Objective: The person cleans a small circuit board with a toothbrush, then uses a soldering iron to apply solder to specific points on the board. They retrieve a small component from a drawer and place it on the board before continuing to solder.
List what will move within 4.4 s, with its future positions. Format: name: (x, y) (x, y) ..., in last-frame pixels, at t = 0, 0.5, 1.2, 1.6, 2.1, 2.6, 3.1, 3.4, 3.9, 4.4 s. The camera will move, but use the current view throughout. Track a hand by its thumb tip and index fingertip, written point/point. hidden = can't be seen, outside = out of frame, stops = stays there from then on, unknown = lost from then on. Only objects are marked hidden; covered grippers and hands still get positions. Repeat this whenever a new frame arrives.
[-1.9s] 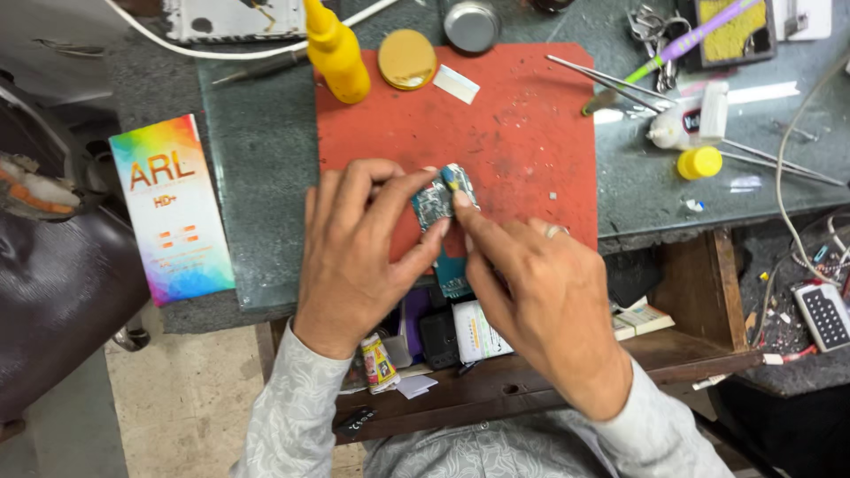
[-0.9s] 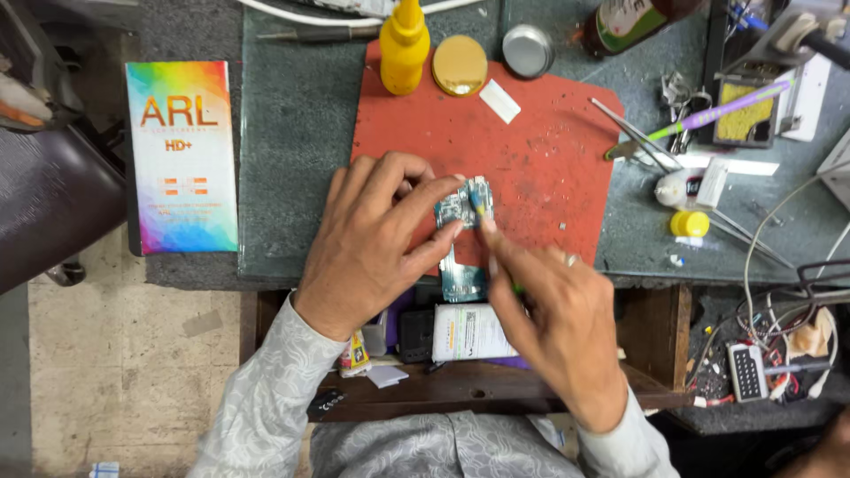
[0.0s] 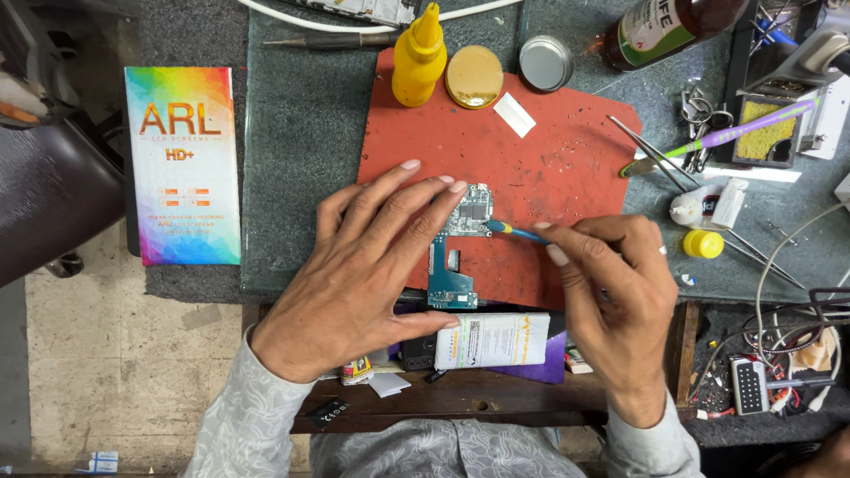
blue and green toothbrush: (534, 238) (540, 247) (530, 229) (549, 227) (528, 241) (497, 222) (528, 241) (540, 250) (517, 249) (475, 234)
left hand: (451, 337)/(453, 188) (454, 325)/(453, 199) (453, 328)/(449, 182) (454, 329)/(447, 184) (455, 326)/(445, 182) stops
right hand: (552, 247)/(548, 225) (553, 264)/(517, 229) (533, 240)/(500, 221) (552, 233)/(519, 212) (547, 257)/(506, 234) (557, 252)/(514, 218) (533, 261)/(489, 211) (540, 270)/(495, 218) (520, 272)/(486, 220) (482, 285)/(478, 227)

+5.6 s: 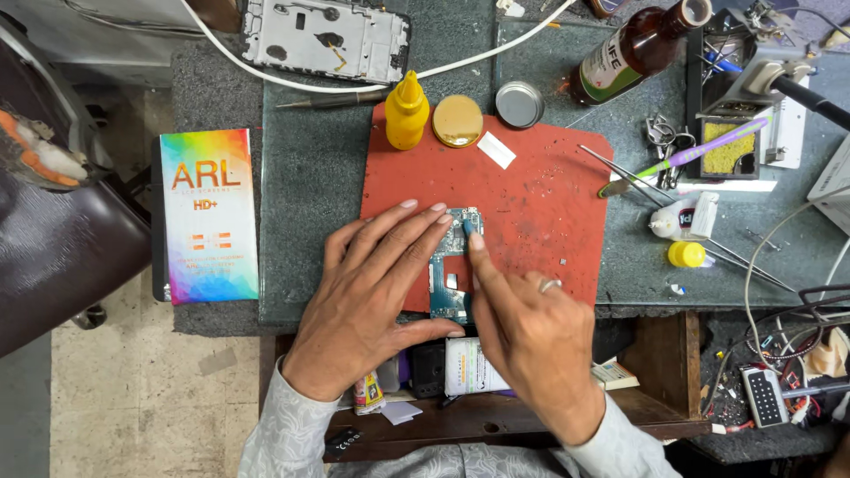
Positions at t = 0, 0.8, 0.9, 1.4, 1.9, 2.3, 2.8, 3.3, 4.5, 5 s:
blue and green toothbrush: (470, 231) (476, 262) (474, 238) (477, 262) (476, 235) (473, 232) (478, 259) (473, 235) (483, 269) (531, 292)
right hand: (483, 298)/(477, 245) (483, 308)/(478, 252) (483, 303)/(476, 251) (484, 311)/(482, 259) (486, 295)/(479, 247) (485, 295)/(479, 247) (484, 303)/(479, 253) (486, 299)/(477, 253) (498, 323)/(484, 272) (535, 303)/(540, 265)

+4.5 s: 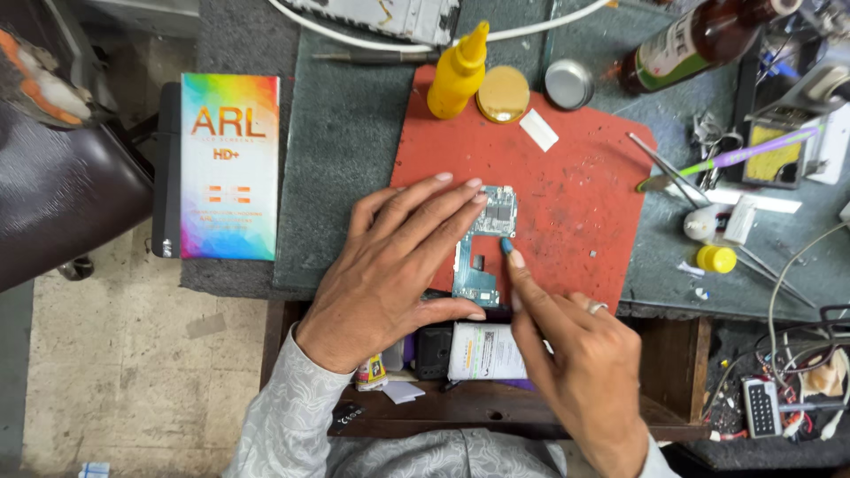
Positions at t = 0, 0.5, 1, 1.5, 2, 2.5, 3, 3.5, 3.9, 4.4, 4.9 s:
blue and green toothbrush: (507, 248) (551, 283) (547, 284) (547, 283) (545, 283) (559, 289) (671, 259) (658, 231) stops
white phone back cover: hidden hidden hidden hidden hidden hidden hidden hidden (367, 356) (291, 351) (326, 363)
left hand: (480, 321)/(480, 194) (483, 321)/(486, 181) (487, 322)/(491, 186) (486, 324)/(491, 189) (487, 323)/(492, 187) (495, 322)/(497, 191) (484, 314)/(500, 197) (493, 316)/(504, 195) (372, 280)/(357, 222) (235, 355)/(226, 311) (339, 376)/(317, 332)
right hand: (521, 305)/(514, 250) (558, 288)/(570, 249) (555, 285)/(566, 249) (552, 286)/(563, 250) (550, 287)/(562, 251) (567, 292)/(586, 259) (682, 279)/(717, 250) (682, 279)/(727, 251) (527, 351)/(536, 347) (330, 362)/(296, 327) (362, 394)/(369, 358)

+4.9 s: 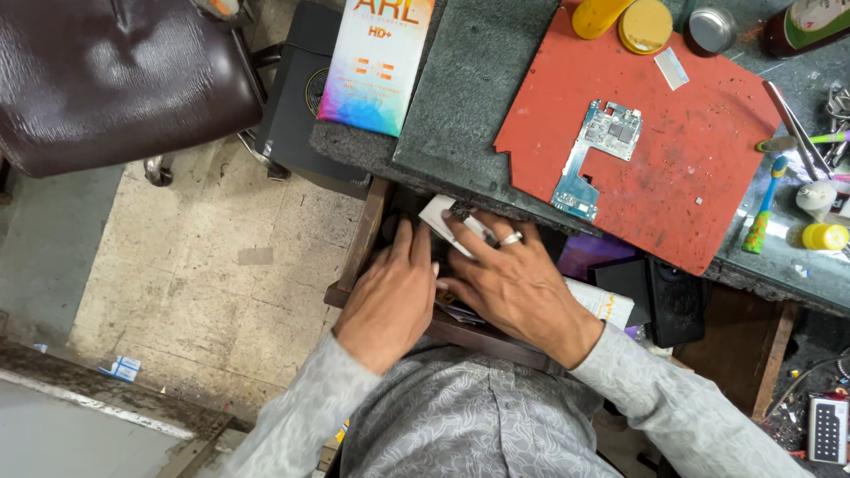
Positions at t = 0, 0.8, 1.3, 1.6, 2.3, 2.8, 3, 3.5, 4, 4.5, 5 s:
white phone back cover: (452, 222) (449, 228) (462, 224) (462, 229) (455, 228) (455, 236) (451, 238) (460, 231) (471, 232) (490, 228) (495, 223)
left hand: (428, 268)/(415, 226) (446, 253)/(412, 200) (472, 223)/(433, 206) (465, 239)/(424, 195) (457, 224)/(408, 193) (449, 210)/(415, 195) (468, 215)/(456, 231) (433, 218)/(425, 197) (368, 222)/(365, 216) (351, 230)/(349, 223) (377, 275)/(383, 232)
right hand: (448, 287)/(459, 259) (460, 301)/(469, 264) (465, 298)/(473, 266) (473, 294)/(477, 268) (468, 289)/(472, 266) (473, 285)/(474, 269) (473, 283)/(474, 268) (476, 280)/(477, 264) (486, 285)/(489, 271) (500, 286)/(503, 271) (504, 283)/(505, 264)

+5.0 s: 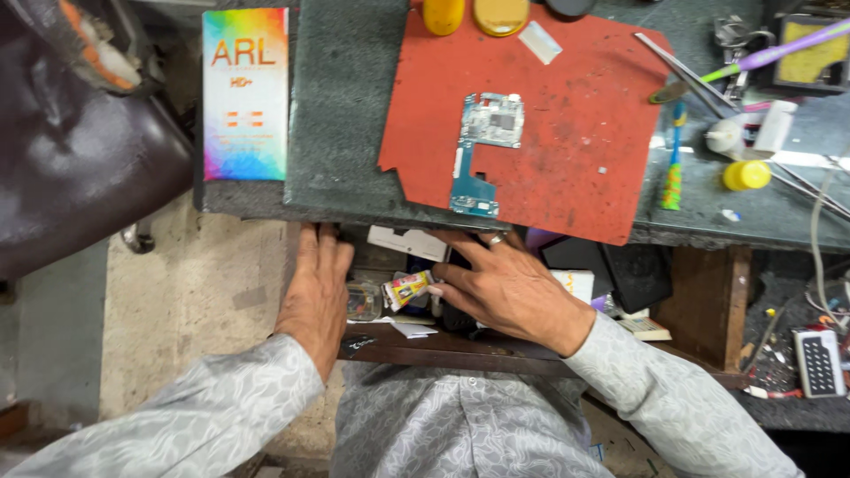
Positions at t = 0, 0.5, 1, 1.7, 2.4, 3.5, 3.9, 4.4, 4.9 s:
white phone back cover: (406, 242) (397, 249) (398, 249) (399, 249) (402, 247) (423, 237) hidden hidden hidden
left hand: (321, 312)/(320, 267) (283, 298)/(288, 260) (295, 268)/(262, 239) (314, 256)/(281, 238) (310, 236)/(297, 252) (381, 286)/(364, 232) (536, 221)/(531, 89) (464, 160)/(501, 86) (482, 156)/(492, 116)
right hand: (436, 296)/(438, 275) (432, 303)/(431, 279) (433, 304)/(432, 280) (432, 307)/(432, 281) (433, 306)/(435, 281) (597, 237)/(591, 227) (719, 166)/(735, 153) (769, 180)/(786, 167) (806, 153)/(832, 139)

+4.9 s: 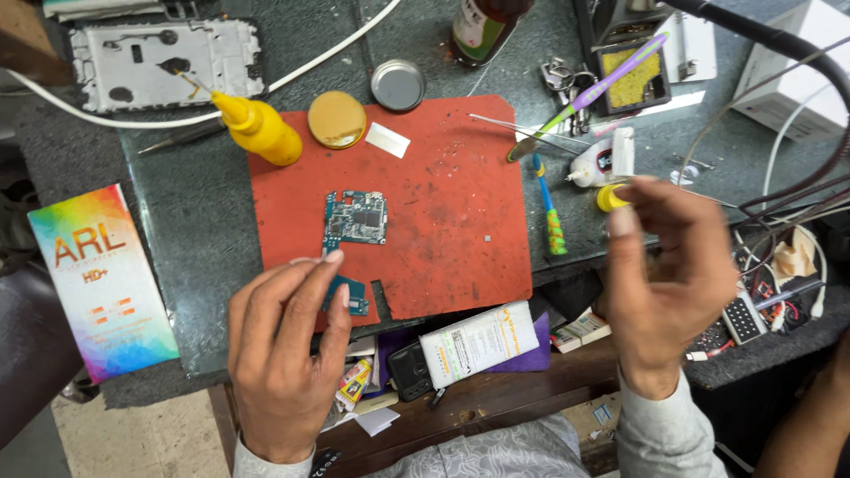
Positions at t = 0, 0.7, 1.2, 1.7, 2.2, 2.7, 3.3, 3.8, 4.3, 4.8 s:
small silver razor blade: (388, 139) (388, 139) (388, 139) (383, 152) (509, 260) (500, 263) (497, 262) stops
left hand: (340, 295)/(331, 262) (503, 258)/(496, 228) (476, 274)/(470, 260) (440, 318)/(441, 283) (441, 306)/(450, 265) (444, 301)/(451, 258) (448, 299)/(454, 259) (448, 299)/(454, 260) (444, 301)/(453, 263) (444, 304)/(453, 264)
right hand: (626, 209)/(642, 192) (621, 206)/(632, 191) (463, 166)/(460, 151) (390, 169)/(407, 143) (503, 268)/(501, 247) (493, 266)/(495, 241) (490, 267)/(491, 239) stops

